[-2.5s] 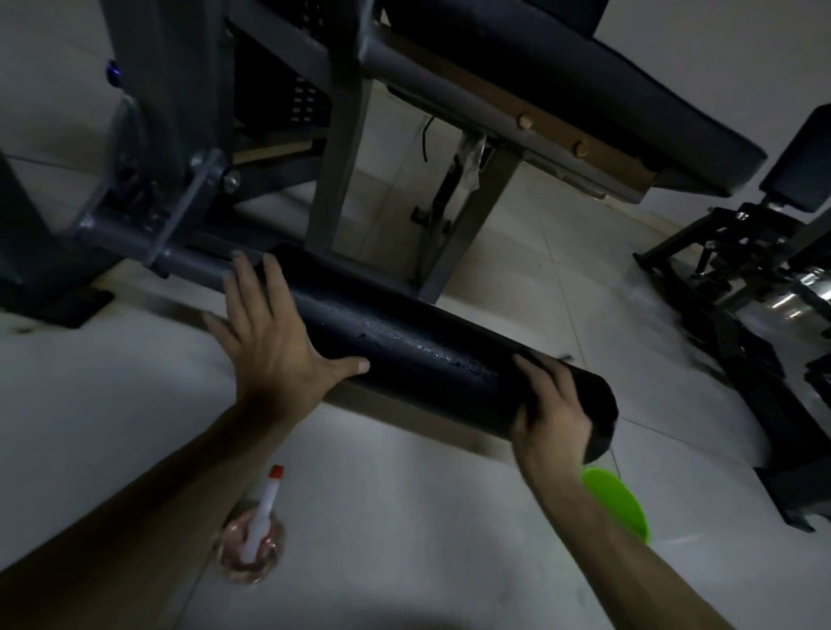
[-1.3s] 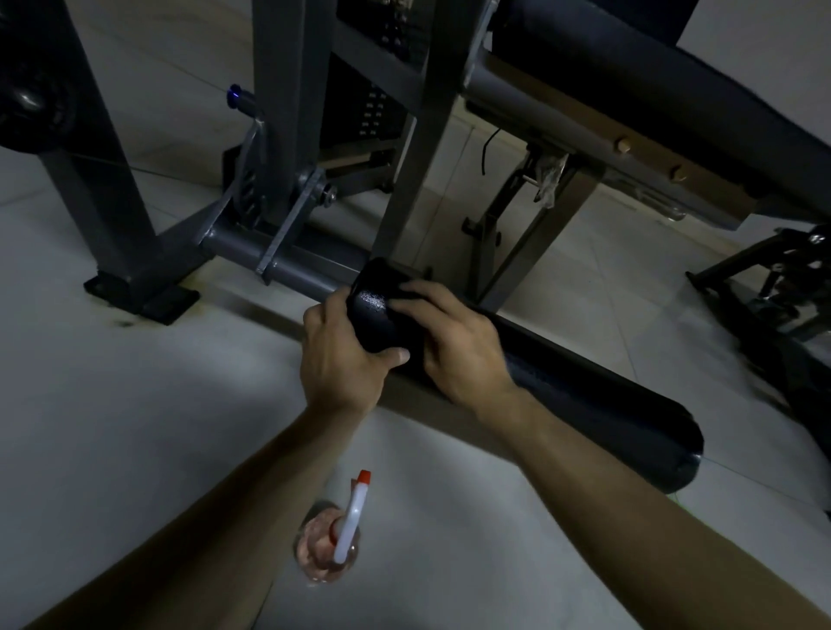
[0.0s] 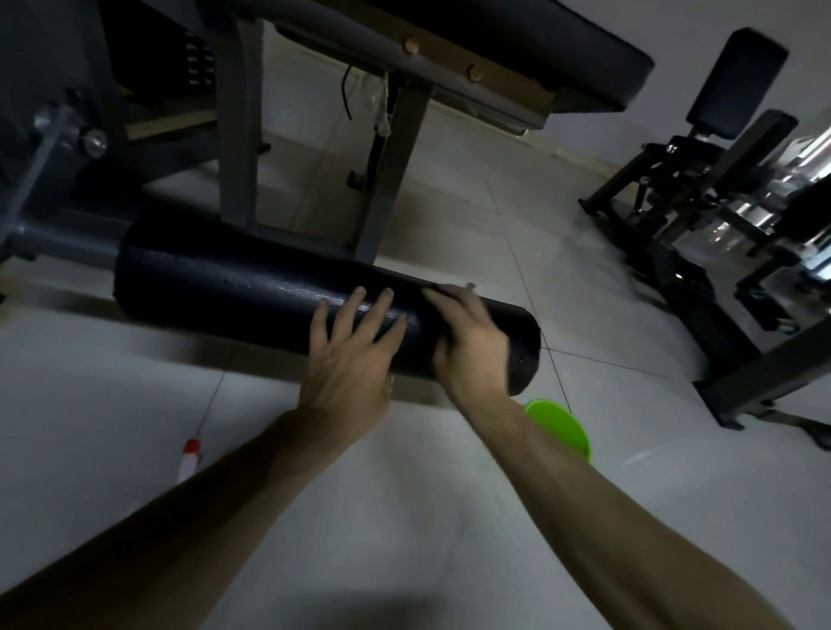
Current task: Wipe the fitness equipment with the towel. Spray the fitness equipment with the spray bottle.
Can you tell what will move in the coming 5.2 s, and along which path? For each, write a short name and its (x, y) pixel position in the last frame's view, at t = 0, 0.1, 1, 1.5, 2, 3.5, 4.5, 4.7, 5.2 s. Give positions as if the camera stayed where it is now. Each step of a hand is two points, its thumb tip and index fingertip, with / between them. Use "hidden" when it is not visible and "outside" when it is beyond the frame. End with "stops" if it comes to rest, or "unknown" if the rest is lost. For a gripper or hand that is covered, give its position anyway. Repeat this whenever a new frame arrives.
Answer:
black towel: (445, 325) (415, 314) (281, 415) (312, 396) (418, 354) (569, 356) (164, 246) (117, 255) (235, 276)
pink spray bottle with white and red nozzle: (188, 465) (188, 465) (188, 465) (157, 521) (124, 499) (404, 530) stops
left hand: (378, 383)/(392, 321) (373, 384)/(388, 322) (164, 520)/(154, 458) (170, 498)/(180, 430) (176, 439)/(161, 458) (426, 516)/(450, 471) (177, 310)/(133, 263) (177, 315)/(133, 274) (180, 306)/(128, 252)
right hand: (445, 338)/(424, 293) (430, 336)/(402, 293) (288, 415)/(257, 411) (322, 392)/(293, 378) (426, 354)/(415, 330) (567, 360)/(569, 334) (174, 286)/(138, 239) (136, 286)/(89, 254) (235, 294)/(195, 263)

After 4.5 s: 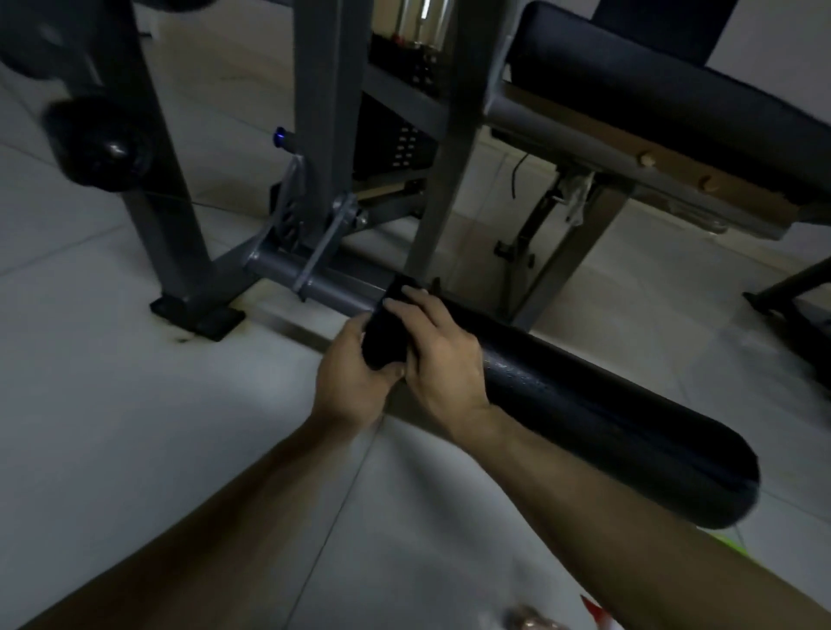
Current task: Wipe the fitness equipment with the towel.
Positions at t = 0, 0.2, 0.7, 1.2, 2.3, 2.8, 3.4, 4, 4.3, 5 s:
black towel: (413, 312) (379, 314) (464, 346) (570, 388) (634, 420) (772, 493) (759, 500) (712, 469) (504, 361) (418, 317)
left hand: (406, 364)/(383, 320) (400, 367)/(376, 327) (407, 360)/(379, 310) (420, 356)/(376, 299) (569, 463)/(591, 375) (563, 459)/(587, 373) (573, 454)/(595, 366) (525, 430)/(499, 319) (475, 393)/(396, 297) (419, 366)/(390, 323)
right hand: (411, 345)/(397, 304) (385, 340)/(362, 311) (459, 361)/(434, 329) (592, 420)/(554, 373) (650, 461)/(630, 402) (754, 505)/(756, 461) (749, 531)/(749, 467) (711, 504)/(701, 437) (496, 385)/(484, 339) (424, 341)/(404, 303)

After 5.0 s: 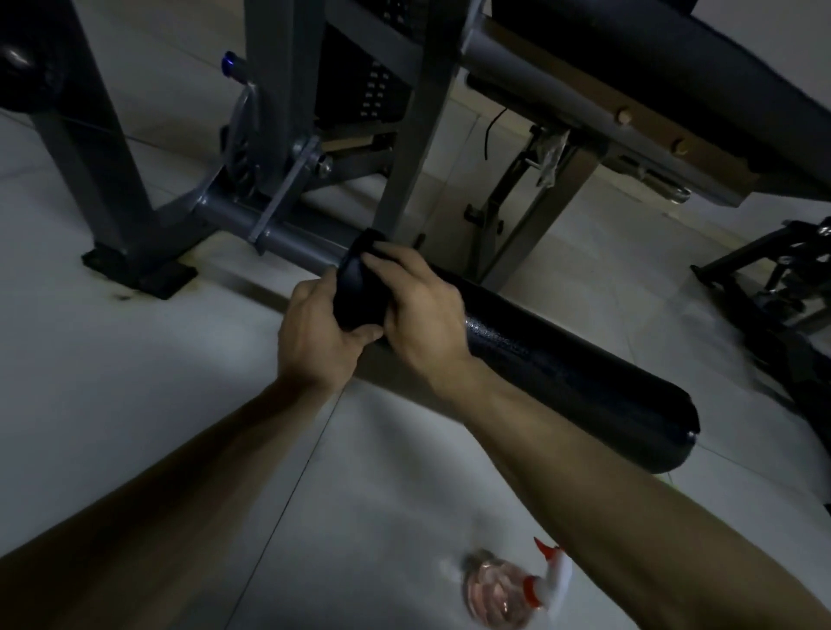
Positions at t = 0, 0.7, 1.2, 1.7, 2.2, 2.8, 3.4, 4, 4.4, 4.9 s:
black towel: (387, 273) (361, 265) (352, 269) (643, 405) (661, 412) (713, 440) (629, 409) (610, 397) (616, 393) (402, 288)
left hand: (387, 324)/(357, 279) (381, 312)/(349, 275) (369, 306)/(352, 278) (487, 388)/(500, 327) (547, 427)/(588, 358) (556, 417)/(592, 369) (561, 410)/(592, 360) (514, 397)/(528, 314) (460, 362)/(414, 257) (409, 340)/(334, 261)
right hand: (392, 298)/(372, 257) (380, 298)/(360, 269) (356, 290)/(338, 258) (656, 443)/(638, 383) (668, 441)/(649, 383) (698, 455)/(694, 418) (636, 437)/(630, 382) (614, 422)/(605, 371) (626, 433)/(607, 376) (417, 327)/(401, 295)

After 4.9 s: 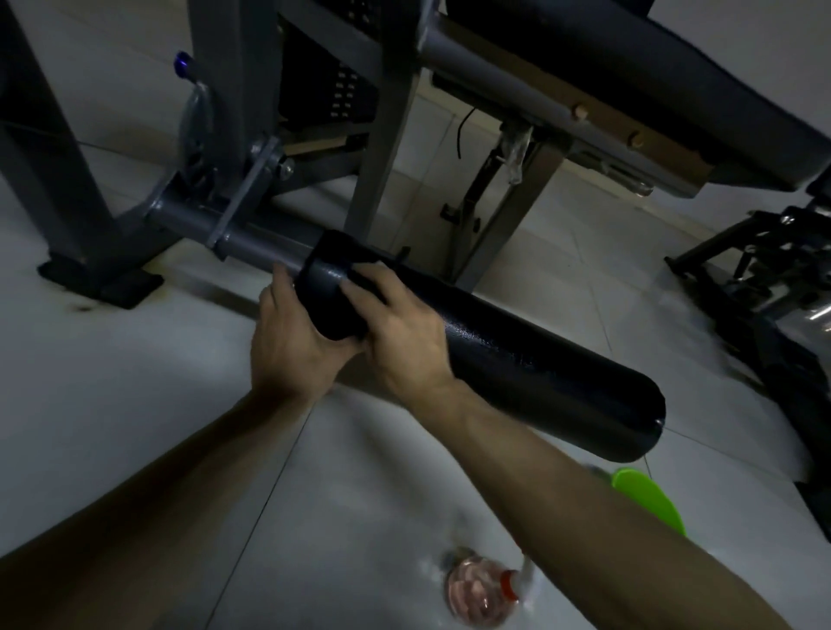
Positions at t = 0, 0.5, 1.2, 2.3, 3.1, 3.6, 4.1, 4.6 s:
black towel: (366, 288) (340, 267) (322, 266) (664, 421) (677, 418) (668, 431) (527, 358) (291, 264)
left hand: (375, 340)/(297, 263) (353, 331)/(307, 275) (355, 318)/(310, 264) (529, 414)/(546, 340) (528, 414)/(552, 343) (535, 410)/(557, 338) (442, 360)/(390, 255) (334, 309)/(310, 285)
right hand: (382, 327)/(366, 295) (342, 296)/(322, 263) (338, 295)/(320, 265) (671, 455)/(653, 397) (668, 433)/(663, 394) (666, 456)/(663, 407) (526, 385)/(513, 338) (302, 291)/(286, 259)

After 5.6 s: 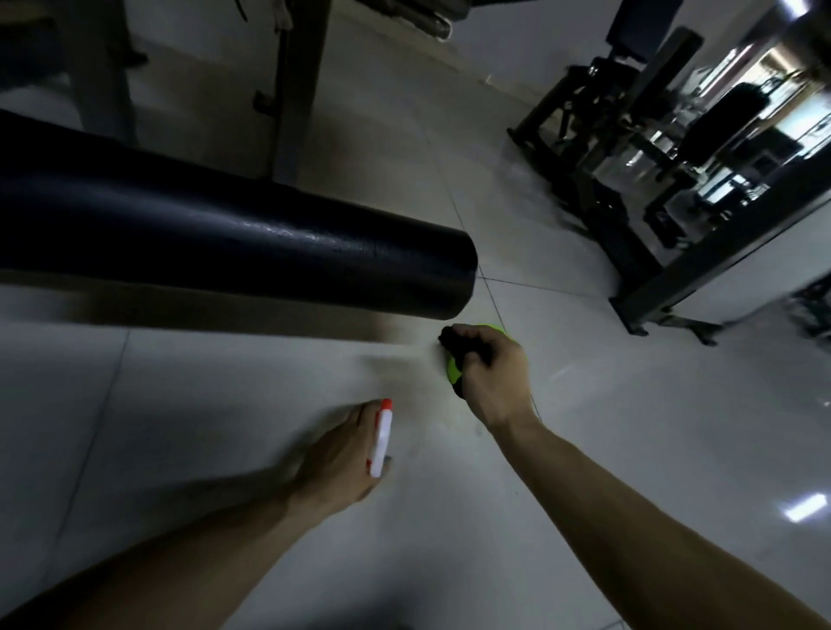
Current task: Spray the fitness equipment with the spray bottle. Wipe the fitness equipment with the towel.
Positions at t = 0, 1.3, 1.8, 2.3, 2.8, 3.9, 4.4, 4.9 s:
black towel: (465, 351) (230, 292) (159, 308) (248, 198) outside (392, 238) (468, 253) (448, 260)
pink spray bottle with white and red nozzle: (374, 455) outside (52, 484) (52, 449) stops
left hand: (397, 449)/(388, 393) outside/(5, 380) (62, 447)/(43, 434) outside outside (285, 310)/(276, 209) (299, 292)/(299, 193) (297, 300)/(276, 207)
right hand: (480, 361)/(457, 333) (235, 287)/(192, 259) (177, 306)/(118, 274) (240, 213)/(224, 170) outside (417, 273)/(383, 218) (464, 291)/(458, 235) (460, 300)/(438, 242)

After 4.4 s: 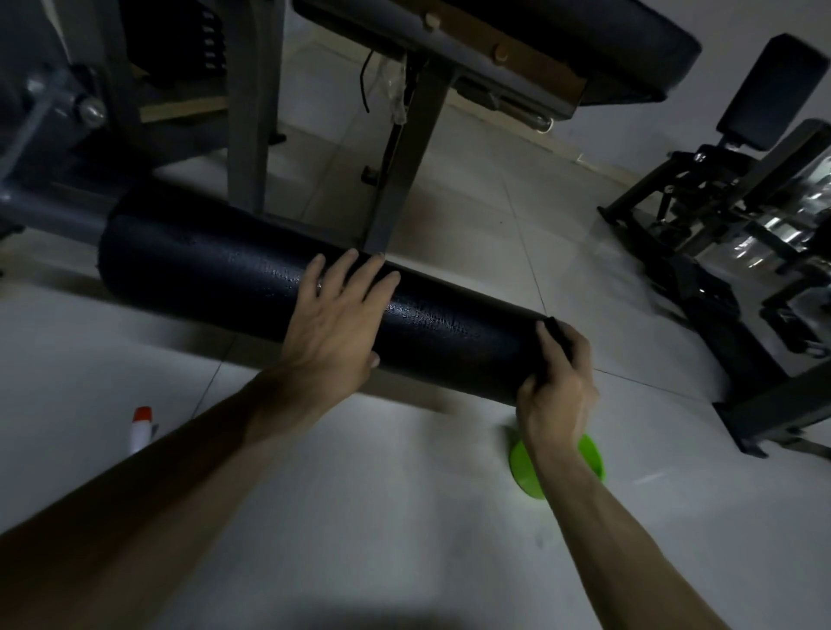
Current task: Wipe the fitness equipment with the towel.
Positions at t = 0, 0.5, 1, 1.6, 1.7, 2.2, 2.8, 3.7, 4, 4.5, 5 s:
black towel: (551, 343) (527, 348) (259, 277) (295, 264) (176, 226) (276, 272) (357, 294) (572, 338) (558, 379) (449, 345) (370, 294)
left hand: (371, 360)/(388, 268) (368, 368)/(365, 279) (253, 317)/(136, 210) (179, 303)/(111, 224) (177, 301)/(107, 224) (176, 292)/(111, 216) (280, 327)/(264, 246) (386, 364)/(397, 284) (389, 374)/(400, 280) (392, 368)/(390, 272) (283, 327)/(169, 204)
right hand: (541, 383)/(541, 323) (535, 393)/(518, 329) (265, 297)/(239, 246) (302, 284)/(259, 236) (187, 248)/(151, 205) (295, 278)/(261, 258) (407, 320)/(367, 280) (566, 348)/(561, 313) (549, 375)/(556, 344) (464, 362)/(442, 314) (367, 313)/(348, 269)

